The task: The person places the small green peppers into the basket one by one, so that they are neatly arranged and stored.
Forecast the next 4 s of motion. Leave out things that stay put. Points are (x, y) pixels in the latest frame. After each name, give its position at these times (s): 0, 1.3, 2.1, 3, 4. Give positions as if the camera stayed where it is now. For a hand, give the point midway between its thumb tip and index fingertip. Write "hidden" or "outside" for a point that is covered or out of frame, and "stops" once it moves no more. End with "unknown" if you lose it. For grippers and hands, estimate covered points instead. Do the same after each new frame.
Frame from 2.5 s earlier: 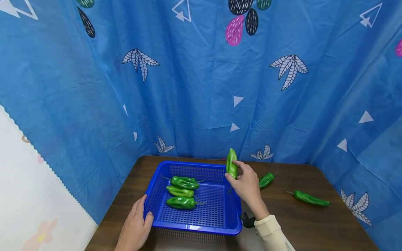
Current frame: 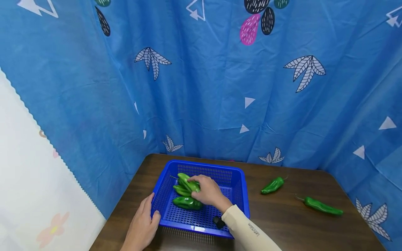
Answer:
light green pepper: (189, 183) (187, 191) (186, 204) stops
right hand: (189, 189) (190, 193) (192, 191) (200, 182) (215, 167)

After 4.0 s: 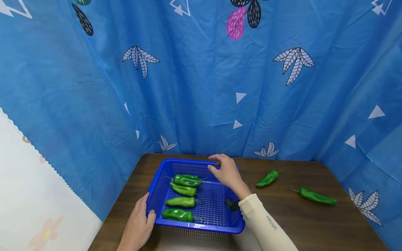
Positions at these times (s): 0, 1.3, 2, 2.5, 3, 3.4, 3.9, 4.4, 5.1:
small dark green pepper: (268, 179) hidden (267, 180) (268, 179) (268, 178) (266, 177) (265, 178) (264, 177) (263, 170)
right hand: (208, 164) (256, 167) (265, 176) (266, 179) (266, 182) (265, 183) (267, 184) (271, 182) (270, 175)

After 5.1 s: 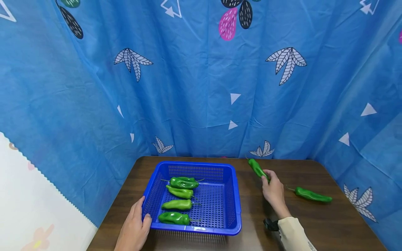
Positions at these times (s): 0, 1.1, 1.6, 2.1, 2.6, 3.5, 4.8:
small dark green pepper: (259, 170) (246, 158) (235, 154) (217, 152) (200, 156) (184, 167) (180, 190)
right hand: (266, 175) (252, 163) (241, 159) (223, 157) (206, 162) (191, 171) (184, 192)

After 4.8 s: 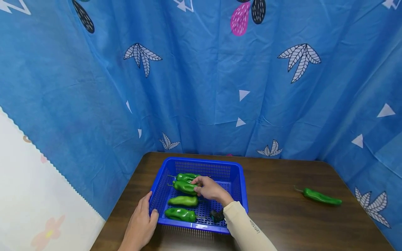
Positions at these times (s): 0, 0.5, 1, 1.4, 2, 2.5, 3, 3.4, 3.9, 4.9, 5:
right hand: (191, 189) (192, 192) (193, 193) (194, 190) (198, 181) (203, 172) (212, 164) (227, 162) (254, 159) (293, 177) (298, 179)

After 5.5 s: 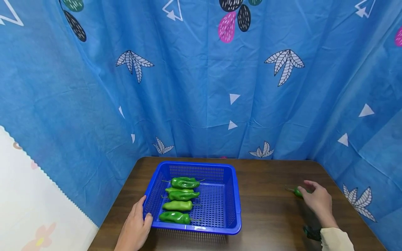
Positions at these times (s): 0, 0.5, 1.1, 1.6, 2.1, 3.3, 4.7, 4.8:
long dark green pepper: (312, 196) (312, 195) (312, 194) (313, 195) (310, 194) (289, 177) (224, 164) (220, 164)
right hand: (305, 186) (308, 192) (308, 193) (308, 193) (304, 192) (282, 175) (219, 164) (215, 165)

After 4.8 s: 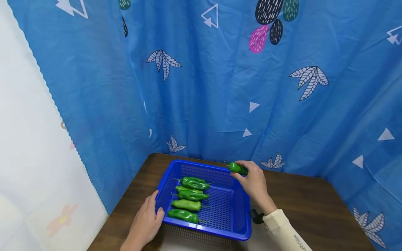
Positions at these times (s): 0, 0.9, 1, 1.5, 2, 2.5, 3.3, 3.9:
long dark green pepper: (242, 170) (210, 177) (206, 177) (195, 182) (196, 186) (198, 186) (198, 191) (199, 192)
right hand: (233, 170) (201, 178) (198, 179) (188, 184) (188, 187) (189, 188) (194, 180) (201, 173)

